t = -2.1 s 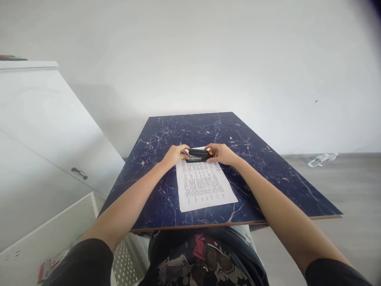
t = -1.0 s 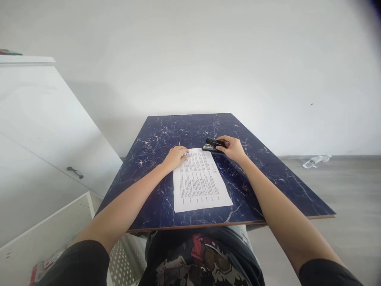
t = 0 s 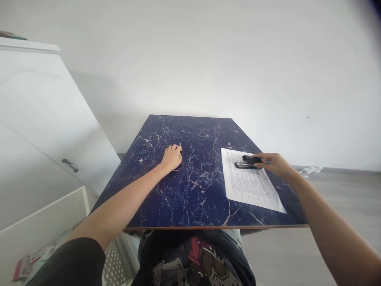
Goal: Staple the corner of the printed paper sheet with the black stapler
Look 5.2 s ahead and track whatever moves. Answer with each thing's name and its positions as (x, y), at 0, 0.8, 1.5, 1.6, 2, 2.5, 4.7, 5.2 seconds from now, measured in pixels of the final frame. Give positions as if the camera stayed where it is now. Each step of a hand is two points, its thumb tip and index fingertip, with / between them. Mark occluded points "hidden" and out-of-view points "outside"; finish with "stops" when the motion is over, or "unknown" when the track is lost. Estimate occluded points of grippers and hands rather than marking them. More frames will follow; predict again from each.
black stapler: (249, 162) (252, 161) (252, 161) (252, 161) (250, 162) (212, 158) (165, 157) (166, 158)
printed white paper sheet: (249, 180) (250, 179) (250, 179) (250, 179) (250, 179) (207, 175) (163, 174) (162, 174)
left hand: (179, 154)/(181, 152) (181, 154)/(182, 154) (181, 154)/(183, 154) (182, 154)/(183, 153) (183, 153)/(183, 154) (243, 275)/(227, 265) (232, 245)/(232, 246) (224, 271)/(219, 269)
right hand: (252, 163)/(250, 157) (184, 160)/(183, 161) (186, 161)/(185, 159) (194, 155)/(192, 149) (257, 163)/(254, 151) (214, 162)/(211, 156) (162, 154)/(162, 152) (165, 161)/(163, 152)

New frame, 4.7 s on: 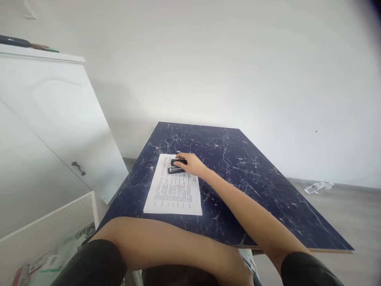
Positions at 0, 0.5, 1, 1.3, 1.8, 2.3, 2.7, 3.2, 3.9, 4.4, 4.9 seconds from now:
black stapler: (178, 166) (179, 167) (213, 174) (221, 169) (241, 160) (236, 161) (237, 161) (236, 162) (234, 163) (235, 164) (232, 165)
printed white paper sheet: (176, 184) (174, 183) (212, 192) (211, 189) (208, 192) (210, 191) (209, 192) (209, 193) (211, 197) (211, 200) (213, 202)
left hand: (249, 268)/(249, 270) outside outside (247, 249)/(239, 238) (208, 170)/(211, 165) (206, 169)/(210, 165) (204, 169)/(208, 167) (205, 170)/(209, 168) (209, 176)/(217, 172) (211, 178)/(219, 172) (216, 182)/(226, 176)
right hand: (175, 162)/(175, 160) (177, 169)/(175, 160) (211, 178)/(208, 172) (220, 170)/(219, 165) (237, 163)/(239, 159) (232, 164)/(231, 160) (233, 164)/(231, 160) (232, 165)/(230, 160) (229, 166)/(226, 159) stops

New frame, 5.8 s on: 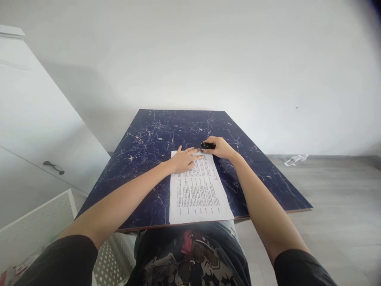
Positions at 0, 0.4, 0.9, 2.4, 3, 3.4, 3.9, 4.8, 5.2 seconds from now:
black stapler: (208, 147) (208, 147) (205, 146) (205, 147) (218, 147) (217, 147) (217, 146) (203, 142) (192, 148)
printed white paper sheet: (197, 185) (197, 185) (197, 185) (197, 185) (197, 185) (196, 183) (189, 172) (194, 164) (194, 166)
left hand: (194, 161)/(205, 157) (194, 162)/(205, 157) (193, 162)/(205, 157) (193, 162)/(205, 157) (194, 162)/(203, 157) (195, 161)/(200, 155) (186, 153)/(189, 151) (190, 158)/(191, 156) (172, 142)/(174, 148)
right hand: (204, 150)/(202, 146) (203, 147)/(201, 142) (204, 138)/(202, 143) (202, 138)/(205, 143) (216, 134)/(218, 142) (217, 134)/(218, 142) (212, 148)/(214, 146) (205, 146)/(205, 143) (195, 151)/(193, 147)

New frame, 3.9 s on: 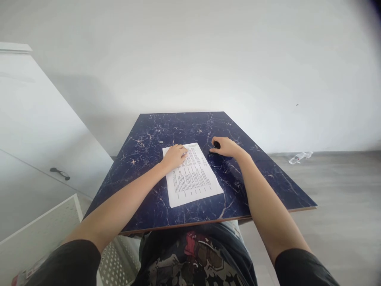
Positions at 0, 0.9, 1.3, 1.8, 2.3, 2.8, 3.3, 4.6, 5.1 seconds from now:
black stapler: (217, 147) (202, 143) (192, 150) (194, 150) (194, 149) (195, 149) (194, 150) (190, 142) (190, 145)
printed white paper sheet: (190, 173) (194, 166) (192, 168) stops
left hand: (187, 155)/(189, 153) (190, 159)/(192, 158) (172, 144)/(175, 150) (172, 146)/(175, 151) (172, 146)/(175, 151) (171, 145)/(174, 149) (171, 145)/(174, 149) (170, 140)/(176, 145) (171, 142)/(175, 145)
right hand: (212, 149)/(214, 147) (205, 147)/(204, 144) (196, 152)/(193, 148) (206, 142)/(202, 145) (202, 145)/(200, 145) (202, 143)/(200, 144) (203, 144)/(200, 144) (200, 143)/(195, 139) (201, 146)/(191, 145)

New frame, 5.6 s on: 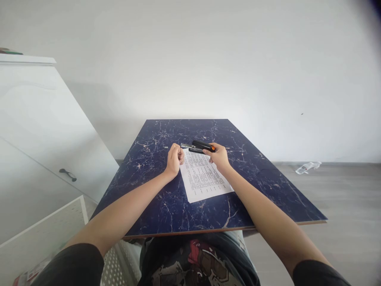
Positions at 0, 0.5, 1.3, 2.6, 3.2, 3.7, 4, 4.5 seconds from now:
black stapler: (202, 148) (200, 153) (195, 152) (198, 154) stops
left hand: (180, 146)/(179, 153) (198, 160)/(197, 160) (198, 160)/(199, 163) (195, 156)/(198, 160) (195, 156)/(198, 161) (168, 144)/(170, 142) (165, 150)/(167, 148) (171, 147)/(172, 146)
right hand: (203, 150)/(205, 147) (198, 157)/(200, 154) (198, 162)/(195, 159) (243, 157)/(241, 156) (230, 148)/(225, 150) (234, 146)/(230, 145) (236, 145)/(233, 144) (216, 146)/(214, 144)

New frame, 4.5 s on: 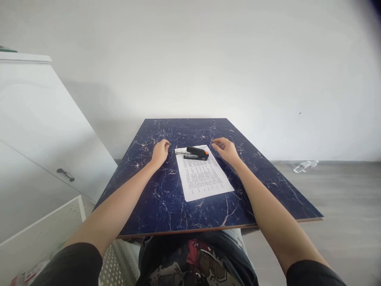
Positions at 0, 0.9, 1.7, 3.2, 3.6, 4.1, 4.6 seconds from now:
left hand: (169, 146)/(171, 145) (171, 143)/(170, 141) (182, 154)/(183, 151) (174, 150)/(176, 151) (186, 153)/(185, 151) (187, 154)/(187, 153) (184, 157)/(185, 151)
right hand: (214, 145)/(213, 143) (203, 150)/(202, 148) (203, 150)/(201, 150) (203, 158)/(203, 154) (203, 159)/(203, 154) (203, 159)/(204, 155) (201, 157)/(199, 151)

